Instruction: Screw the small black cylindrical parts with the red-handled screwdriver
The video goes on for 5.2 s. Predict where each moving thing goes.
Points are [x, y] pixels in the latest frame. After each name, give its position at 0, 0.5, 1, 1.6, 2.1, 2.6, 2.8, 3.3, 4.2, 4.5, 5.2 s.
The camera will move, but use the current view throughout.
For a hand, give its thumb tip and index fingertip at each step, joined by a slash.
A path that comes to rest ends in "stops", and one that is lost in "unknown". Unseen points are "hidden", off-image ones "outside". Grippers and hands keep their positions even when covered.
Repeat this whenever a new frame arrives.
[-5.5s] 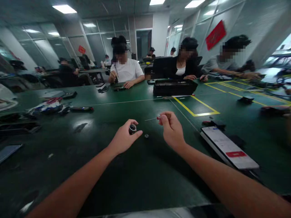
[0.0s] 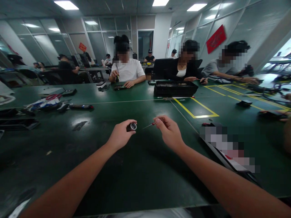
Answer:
red-handled screwdriver: [153, 124] [148, 126] [147, 128] [148, 128] [149, 128] [149, 127] [153, 125] stops
black cylinder with silver rim: [132, 127] [133, 129] [133, 129] [133, 129] [134, 130] [135, 131] [137, 128] stops
left hand: [134, 132]/[137, 123] [135, 134]/[137, 126] [134, 133]/[137, 124] [135, 134]/[137, 125] [137, 134]/[139, 126] [137, 135]/[139, 126] [137, 132]/[141, 123] stops
right hand: [156, 120]/[153, 122] [152, 126]/[148, 124] [150, 128]/[147, 125] [148, 128]/[149, 130] [152, 127]/[149, 125] [152, 125]/[151, 124] [159, 117]/[157, 122] [156, 119]/[154, 121] [159, 117]/[158, 122] [160, 117]/[158, 120] [158, 119]/[156, 121]

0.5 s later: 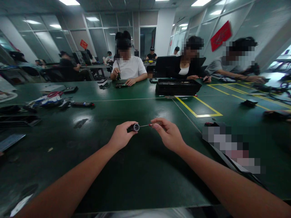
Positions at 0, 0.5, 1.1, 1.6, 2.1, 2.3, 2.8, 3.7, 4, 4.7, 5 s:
red-handled screwdriver: [150, 125] [149, 126] [149, 126] [151, 127] [151, 125] [155, 124] [154, 123] [156, 123] [156, 121] [156, 122] [155, 123]
left hand: [136, 132]/[138, 124] [135, 131]/[138, 122] [136, 132]/[139, 123] [138, 132]/[140, 124] [138, 133]/[140, 124] [138, 130]/[142, 121] [138, 132]/[142, 122] stops
right hand: [154, 125]/[150, 122] [151, 126]/[148, 124] [150, 126]/[151, 128] [154, 125]/[151, 123] [153, 123]/[153, 122] [161, 115]/[159, 120] [159, 117]/[156, 120] [161, 116]/[159, 120] [162, 115]/[160, 118] [161, 117]/[158, 119] [158, 119]/[156, 121]

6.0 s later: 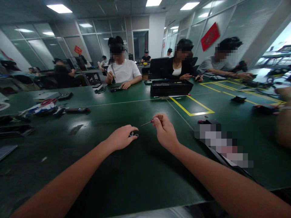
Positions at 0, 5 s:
black cylinder with silver rim: [133, 134] [38, 139]
left hand: [137, 137]/[138, 132] [44, 127]/[44, 124]

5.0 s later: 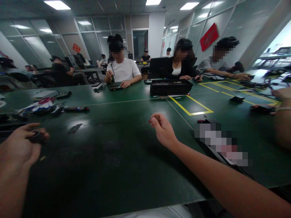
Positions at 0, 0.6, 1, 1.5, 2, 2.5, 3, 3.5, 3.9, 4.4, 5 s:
red-handled screwdriver: [149, 122] [149, 122] [146, 125] [146, 126] [146, 128] [147, 129] [151, 122] [149, 123] [147, 124] [147, 125] [168, 130]
black cylinder with silver rim: [36, 137] [132, 127] [131, 129] [132, 130] [133, 130] [133, 130] [133, 128] [134, 129] [133, 129] [133, 131] [131, 127]
left hand: [43, 126]/[42, 123] [134, 131]/[136, 123] [134, 133]/[135, 124] [135, 133]/[137, 124] [136, 134]/[137, 125] [136, 134]/[138, 125] [136, 132]/[137, 122] [136, 133]/[138, 123] [136, 133]/[137, 123] [135, 133]/[140, 124] [135, 130]/[134, 118]
right hand: [152, 119]/[150, 119] [154, 119]/[151, 118] [150, 123]/[148, 121] [147, 124]/[153, 130] [148, 124]/[146, 127] [150, 124]/[146, 122] [157, 114]/[155, 119] [154, 118]/[152, 120] [148, 122]/[149, 125] [151, 122]/[148, 120] [164, 113]/[166, 119]

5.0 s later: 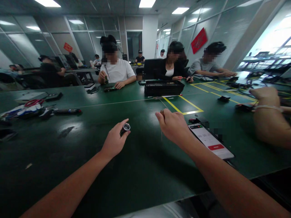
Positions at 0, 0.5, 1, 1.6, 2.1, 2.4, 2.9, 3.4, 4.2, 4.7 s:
red-handled screwdriver: [161, 130] [179, 131] [180, 130] [145, 118] [141, 125] [140, 125] [140, 125] [133, 128] [136, 125] [142, 121]
left hand: [129, 131]/[128, 119] [129, 131]/[128, 119] [129, 131]/[127, 118] [129, 134]/[129, 125] stops
right hand: [157, 113]/[159, 119] [177, 112]/[177, 117] [179, 111]/[179, 117] [151, 109]/[147, 113] [144, 120]/[142, 121] [142, 120]/[142, 124] [142, 120]/[145, 128] [136, 122]/[136, 127] [140, 121]/[139, 121] [147, 113]/[145, 117]

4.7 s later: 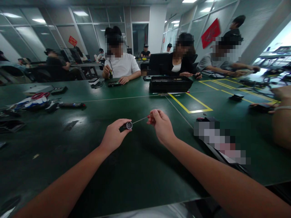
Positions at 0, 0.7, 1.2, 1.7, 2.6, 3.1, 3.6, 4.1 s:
black cylinder with silver rim: [127, 126] [127, 127] [128, 127] [127, 127] [127, 127] [126, 125] [120, 124] [129, 127]
left hand: [130, 129]/[132, 121] [130, 129]/[132, 122] [130, 129]/[133, 121] [129, 129]/[132, 122] [129, 130]/[132, 122] [129, 128]/[130, 119] [128, 124]/[125, 119] [132, 130]/[133, 127]
right hand: [153, 110]/[150, 113] [148, 113]/[146, 116] [149, 113]/[147, 116] [150, 113]/[147, 116] [147, 117]/[145, 119] [151, 114]/[148, 116] stops

